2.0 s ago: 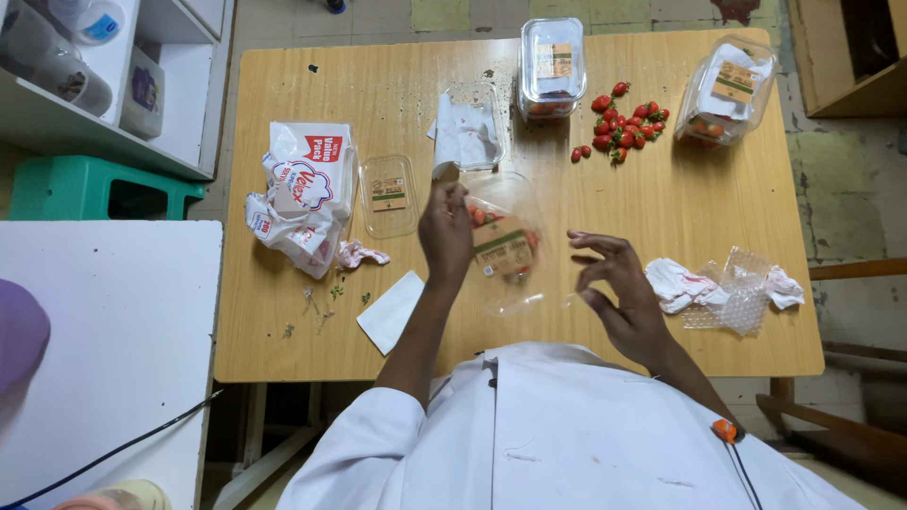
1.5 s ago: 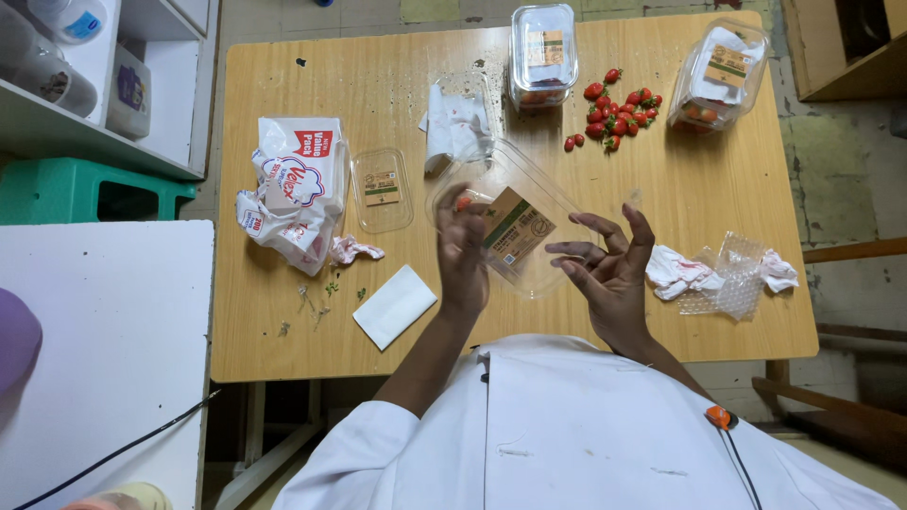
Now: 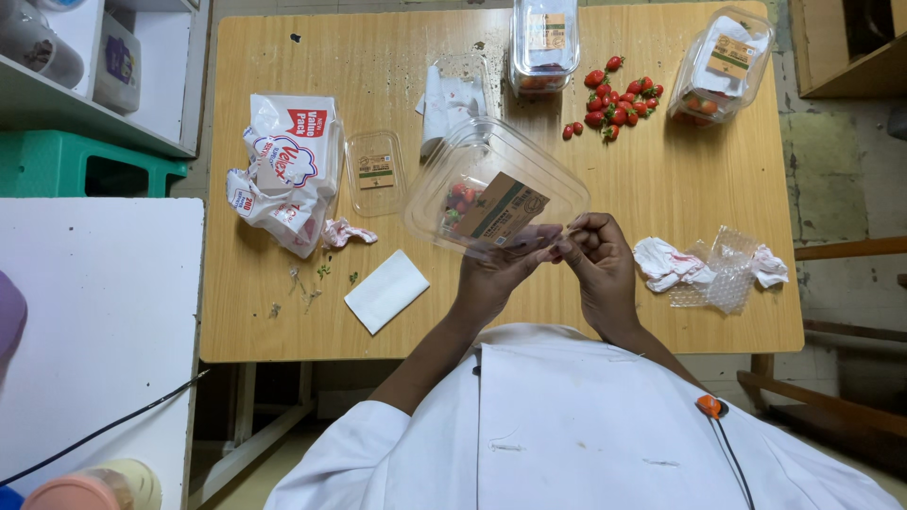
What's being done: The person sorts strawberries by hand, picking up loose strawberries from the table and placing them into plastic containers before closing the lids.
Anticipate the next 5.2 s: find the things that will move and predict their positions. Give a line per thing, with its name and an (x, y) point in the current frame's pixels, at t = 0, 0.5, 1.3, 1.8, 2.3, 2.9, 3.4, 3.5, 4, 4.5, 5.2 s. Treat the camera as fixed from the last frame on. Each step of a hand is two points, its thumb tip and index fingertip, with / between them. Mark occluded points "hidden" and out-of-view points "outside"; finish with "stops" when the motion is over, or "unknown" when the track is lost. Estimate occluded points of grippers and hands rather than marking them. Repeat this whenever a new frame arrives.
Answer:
clear plastic lid with brown label: (497, 198) (476, 181) (437, 176) (444, 178) (482, 188) (460, 181) (495, 191) (500, 189) (538, 217) (591, 206) (591, 206)
small strip of clear tape: (564, 235) (549, 243) hidden hidden (549, 241) (535, 226) (544, 243) (546, 246) (703, 229) (658, 265) hidden
left hand: (547, 251)/(550, 228) (523, 235)/(517, 216) (502, 224)/(485, 201) (501, 225)/(491, 204) (529, 239)/(521, 216) (523, 235)/(504, 214) (531, 245)/(527, 214) (538, 251)/(534, 218) (554, 270)/(533, 231) (640, 269)/(640, 245) (502, 284)/(495, 266)
right hand: (562, 237)/(575, 230) (555, 248)/(566, 209) (578, 258)/(581, 219) (600, 272)/(601, 262) (548, 238)/(573, 219) (574, 230)/(557, 211) (543, 252)/(535, 254) (543, 243)/(546, 253) (727, 213)/(742, 210) (678, 267)/(677, 272) (595, 292)/(584, 276)

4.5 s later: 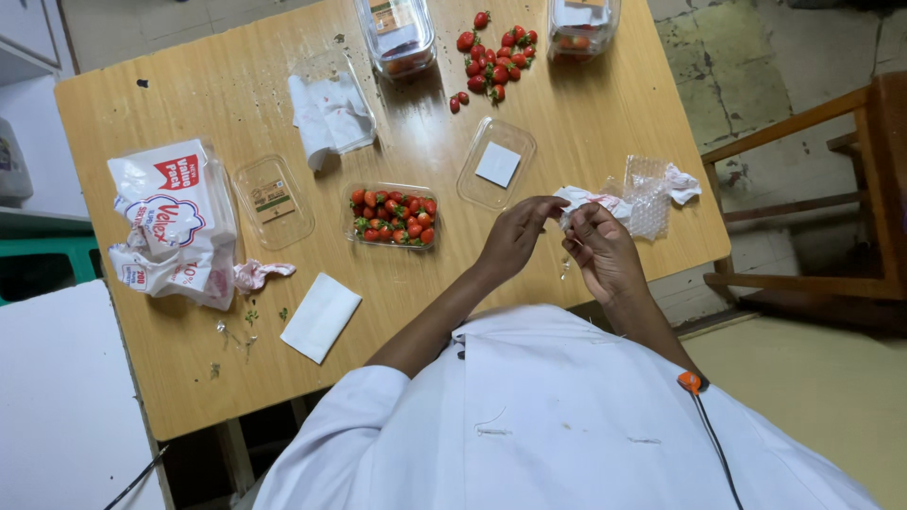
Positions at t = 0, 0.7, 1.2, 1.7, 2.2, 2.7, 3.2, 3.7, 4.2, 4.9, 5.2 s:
small strip of clear tape: (565, 214) hidden hidden (324, 308) (301, 309) (295, 312) (268, 337) (255, 345) (272, 338) hidden hidden
left hand: (552, 222)/(547, 198) (430, 273)/(418, 258) (258, 336)/(236, 337) (328, 320)/(298, 288) (286, 325)/(281, 312) (264, 317)/(247, 314) (241, 359)/(242, 353) (264, 355)/(234, 338) (270, 347)/(266, 341) (232, 354)/(232, 349) (243, 347)/(240, 349)
right hand: (580, 212)/(583, 217) (509, 259)/(495, 247) (480, 273)/(466, 263) (338, 303)/(332, 288) (318, 302)/(326, 296) (323, 306)/(325, 297) (306, 302)/(306, 291) (281, 337)/(264, 329) (298, 346)/(275, 325) (302, 339)/(285, 308) (305, 341)/(288, 309)

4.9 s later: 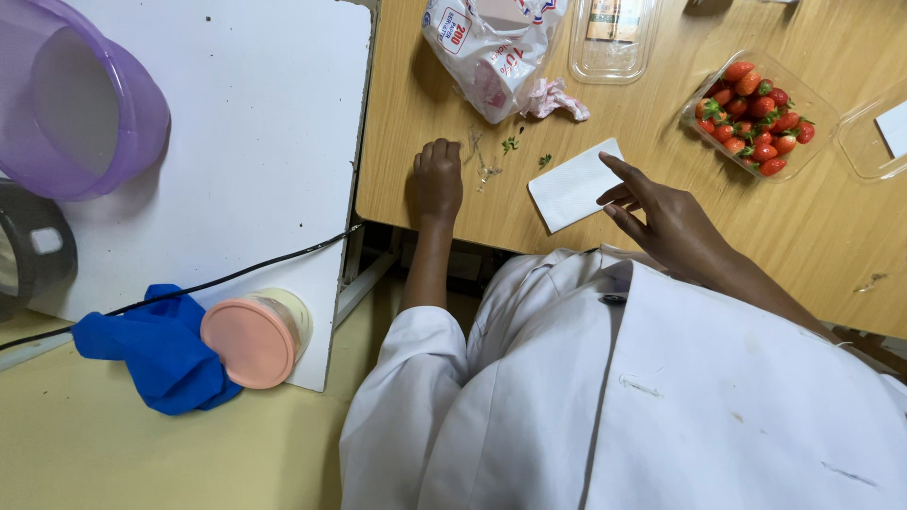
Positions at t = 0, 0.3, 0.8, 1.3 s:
left hand: (451, 163)/(454, 158) (468, 162)/(460, 162) (464, 158)/(475, 165) (651, 204)/(648, 194)
right hand: (609, 207)/(606, 160) (609, 210)/(606, 163) (766, 173)/(770, 152) (846, 175)/(875, 142)

